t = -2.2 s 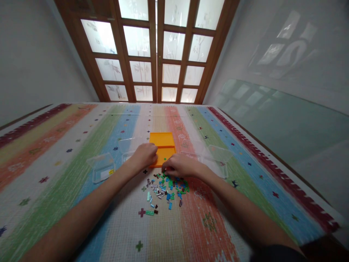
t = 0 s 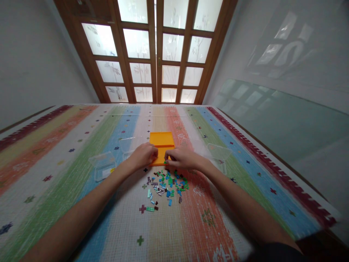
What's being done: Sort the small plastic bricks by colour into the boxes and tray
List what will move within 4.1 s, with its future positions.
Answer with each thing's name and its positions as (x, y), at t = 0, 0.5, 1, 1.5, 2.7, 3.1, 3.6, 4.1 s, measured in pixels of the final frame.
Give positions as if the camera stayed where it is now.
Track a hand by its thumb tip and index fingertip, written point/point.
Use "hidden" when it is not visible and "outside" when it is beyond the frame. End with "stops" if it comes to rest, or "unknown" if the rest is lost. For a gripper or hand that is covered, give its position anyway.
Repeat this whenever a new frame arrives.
small green brick: (166, 161) (167, 155) (168, 153) (166, 151) (157, 153) stops
left hand: (154, 157)/(155, 159) (155, 155)/(158, 156) (159, 156)/(159, 157) (163, 153)/(165, 153) (153, 152)/(156, 154) (159, 169)/(161, 173) (157, 171)/(161, 175) (159, 170)/(159, 175)
right hand: (168, 162)/(166, 162) (170, 155)/(168, 155) (170, 154)/(169, 154) (166, 151)/(167, 154) (174, 155)/(173, 157) (179, 171)/(174, 172) stops

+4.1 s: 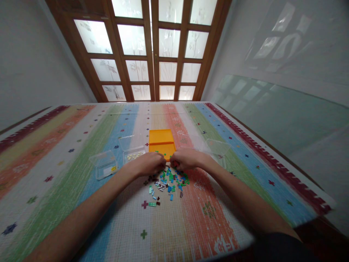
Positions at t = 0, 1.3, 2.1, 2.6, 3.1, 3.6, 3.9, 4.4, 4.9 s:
small green brick: hidden hidden hidden hidden hidden hidden (169, 161) (171, 153) (171, 154)
right hand: (180, 169)/(173, 170) (178, 167)/(172, 165) (178, 168)/(173, 167) (177, 168)/(173, 168) (175, 172)/(174, 169) (173, 174)/(174, 170) (173, 168)/(174, 164) (173, 154)/(174, 150) (175, 154)/(173, 152)

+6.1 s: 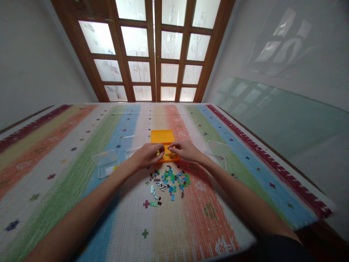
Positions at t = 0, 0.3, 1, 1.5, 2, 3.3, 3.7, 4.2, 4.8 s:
left hand: (162, 153)/(163, 155) (164, 149)/(164, 151) (163, 148)/(166, 143) (162, 149)/(163, 149) (158, 167)/(162, 172) (161, 168)/(164, 174) (161, 166)/(163, 169) (155, 154)/(157, 155) (164, 169)/(166, 173)
right hand: (170, 149)/(169, 152) (164, 148)/(167, 154) (166, 145)/(168, 149) (169, 149)/(168, 150) (171, 154)/(168, 155) (179, 173)/(172, 177) (176, 172)/(172, 175) (172, 155)/(170, 156) (173, 156)/(169, 157)

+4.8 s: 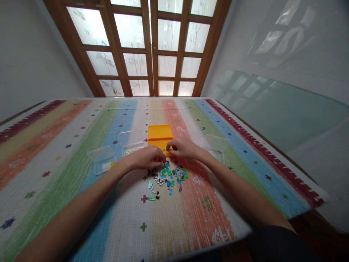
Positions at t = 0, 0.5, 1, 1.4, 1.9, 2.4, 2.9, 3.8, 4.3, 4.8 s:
small green brick: hidden hidden hidden (166, 163) (156, 147) (156, 149) (155, 153) hidden hidden hidden
left hand: (161, 164)/(164, 168) (163, 166)/(163, 169) (162, 165)/(163, 167) (163, 166)/(161, 169) (153, 148)/(153, 150) (153, 151)/(154, 153) (151, 149)/(155, 150) (165, 165)/(165, 166) (165, 164)/(165, 167) (166, 163)/(167, 164)
right hand: (171, 151)/(167, 152) (173, 157)/(168, 159) (172, 166)/(169, 165) (172, 163)/(169, 162) (172, 163)/(170, 163) (172, 163)/(170, 162) (172, 162)/(170, 163) (174, 164)/(171, 161) (177, 163)/(175, 163) (177, 165)/(174, 165)

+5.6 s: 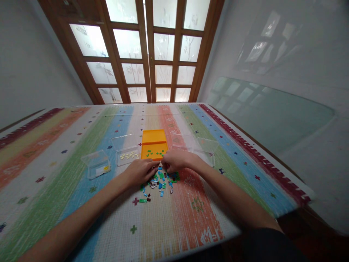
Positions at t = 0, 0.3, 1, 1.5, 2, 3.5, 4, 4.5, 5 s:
small green brick: hidden hidden (163, 166) (157, 150) hidden (156, 151) stops
left hand: (157, 169)/(160, 168) (157, 168)/(159, 168) (141, 169)/(148, 167) (139, 171)/(144, 169) (142, 173)/(148, 172) (142, 175)/(147, 176) (143, 175)/(144, 179) (142, 166)/(144, 167) (152, 154)/(154, 154)
right hand: (170, 171)/(167, 171) (170, 171)/(166, 170) (168, 170)/(167, 170) (159, 151)/(159, 151) (158, 163)/(155, 164) (159, 172)/(156, 172) (159, 166)/(157, 166) (164, 167)/(161, 169) (165, 149)/(163, 150)

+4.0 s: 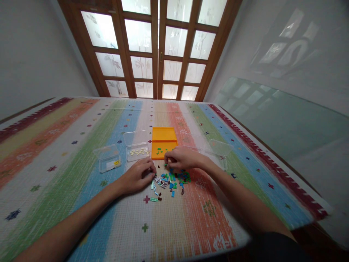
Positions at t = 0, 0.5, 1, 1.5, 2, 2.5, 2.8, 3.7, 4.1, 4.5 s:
left hand: (153, 173)/(155, 177) (154, 164)/(155, 165) (161, 151)/(164, 152) (161, 152)/(163, 152) (163, 173)/(164, 177) (164, 175)/(165, 177) (163, 175)/(161, 177) (157, 152)/(161, 153) (158, 154)/(163, 157) (158, 153)/(162, 156)
right hand: (169, 165)/(167, 165) (174, 167)/(171, 168) (175, 148)/(172, 148) (176, 149)/(173, 149) (178, 168)/(172, 171) (179, 172)/(173, 174) (178, 176)/(172, 177) (175, 165)/(171, 165) (177, 152)/(175, 152) (177, 152)/(174, 152)

